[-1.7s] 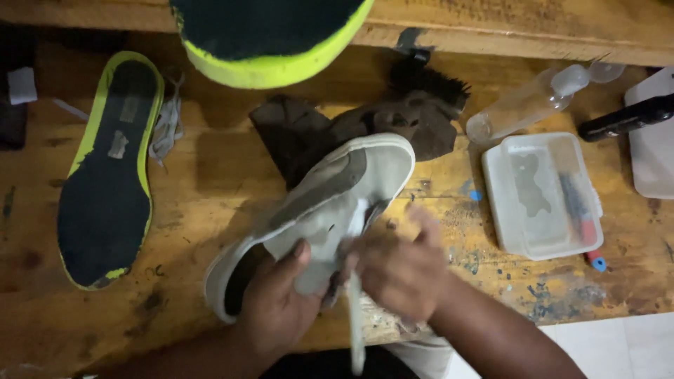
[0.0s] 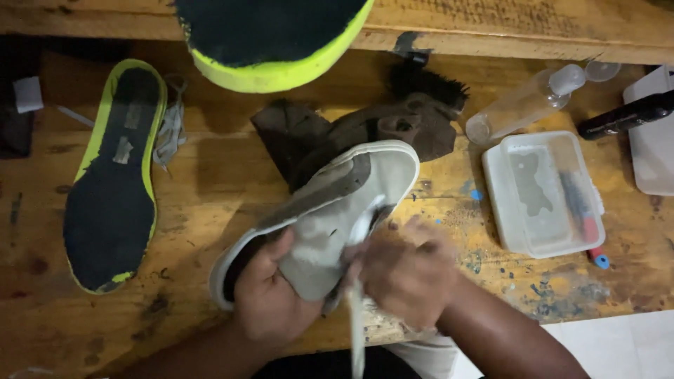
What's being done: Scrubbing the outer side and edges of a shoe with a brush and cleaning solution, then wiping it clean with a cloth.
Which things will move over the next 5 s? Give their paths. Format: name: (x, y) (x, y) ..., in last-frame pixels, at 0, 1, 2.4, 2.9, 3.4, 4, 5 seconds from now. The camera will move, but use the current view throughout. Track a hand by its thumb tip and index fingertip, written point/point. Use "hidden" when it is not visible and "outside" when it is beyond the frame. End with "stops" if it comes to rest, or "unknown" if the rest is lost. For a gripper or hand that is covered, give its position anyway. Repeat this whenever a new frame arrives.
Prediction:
white toothbrush: (356, 295) (363, 283) (348, 305) (349, 306) (346, 306) (365, 274) (360, 292)
left hand: (286, 231)/(336, 231) (286, 232)/(344, 230) (288, 237)/(344, 243) (287, 235)/(338, 230) (289, 236)/(340, 236) (287, 236)/(340, 226) (290, 236)/(341, 222)
right hand: (350, 278)/(350, 278) (353, 268)/(355, 271) (398, 291)/(389, 311) (366, 288)/(352, 278) (352, 278)/(360, 262) (365, 271)/(359, 279) (367, 260)/(368, 248)

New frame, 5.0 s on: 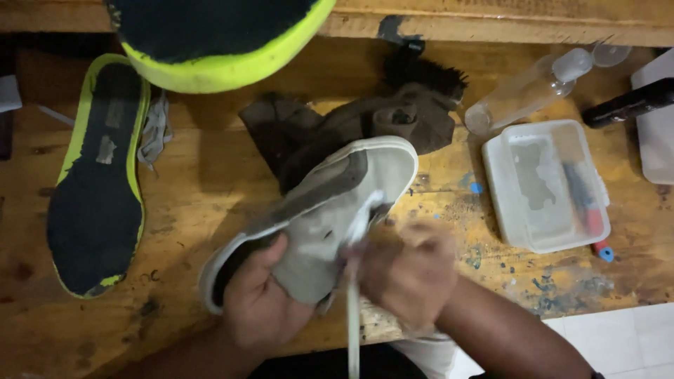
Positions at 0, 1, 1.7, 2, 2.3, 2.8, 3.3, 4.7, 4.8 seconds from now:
grey sneaker with white sole: (313, 223) (313, 222) (313, 225) (314, 223) (310, 225) (309, 222) (309, 220) (297, 228) (294, 228)
white toothbrush: (353, 293) (364, 262) (357, 287) (363, 276) (340, 304) (448, 291) (526, 188) (442, 166) (434, 174)
left hand: (279, 237)/(331, 220) (278, 239)/(335, 232) (278, 241)/(326, 219) (281, 243)/(332, 234) (276, 241)/(331, 226) (276, 234)/(321, 229) (275, 230)/(322, 208) (255, 239)/(301, 196) (251, 240)/(298, 195)
right hand: (360, 259)/(361, 246) (403, 228)/(408, 247) (354, 274)/(349, 281) (353, 256)/(365, 263) (343, 286)/(345, 287) (419, 274)/(418, 260) (470, 177)/(469, 186) (427, 166)/(451, 170) (427, 165)/(444, 159)

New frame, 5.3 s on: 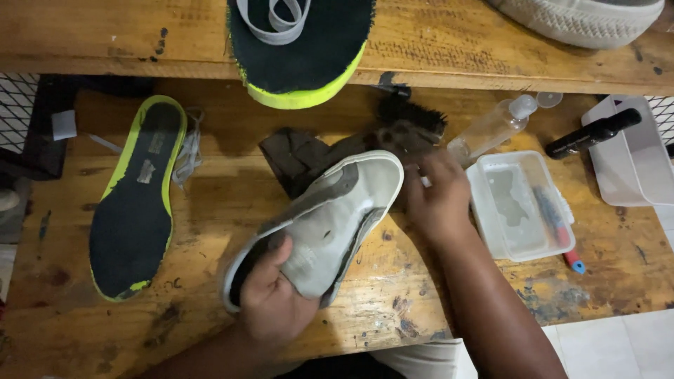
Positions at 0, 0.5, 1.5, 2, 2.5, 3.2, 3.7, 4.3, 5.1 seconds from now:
grey sneaker with white sole: (315, 228) (319, 237) (316, 238) (317, 237) (320, 234) (321, 228) (320, 233) (315, 237) (321, 242)
white toothbrush: (425, 182) (425, 182) (425, 182) (425, 182) (425, 182) (433, 215) (432, 220) (447, 253) (586, 237)
dark brown cloth: (350, 147) (374, 157) (373, 162) (373, 164) (381, 136) (390, 143) stops
left hand: (286, 240)/(314, 200) (321, 271)/(314, 250) (298, 248)/(334, 217) (301, 247)/(331, 221) (294, 243)/(335, 214) (290, 237)/(320, 204) (293, 240)/(319, 212) (311, 243)/(326, 211) (311, 246)/(329, 212)
right hand: (413, 169)/(408, 162) (419, 229)/(411, 226) (430, 208)/(407, 207) (407, 230)/(395, 222) (451, 173)/(467, 146) (423, 212)/(434, 212) (410, 222)/(423, 206) (480, 267)/(471, 257) (574, 230)/(552, 210)

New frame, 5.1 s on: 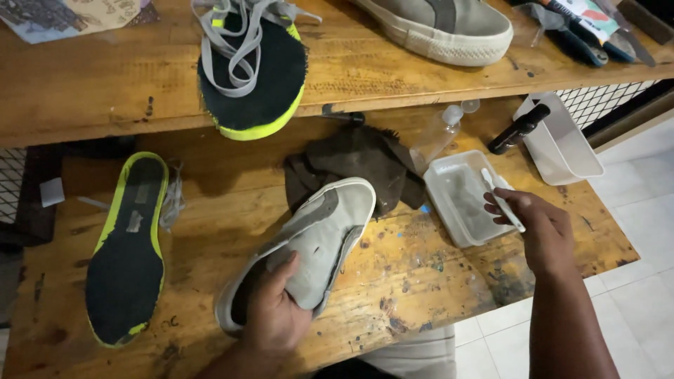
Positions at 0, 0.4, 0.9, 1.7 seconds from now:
white toothbrush: (502, 201) (490, 185) (477, 191) (472, 193)
right hand: (515, 206)/(495, 193) (500, 200)/(494, 189) (484, 197)/(486, 197) (479, 199)/(480, 200)

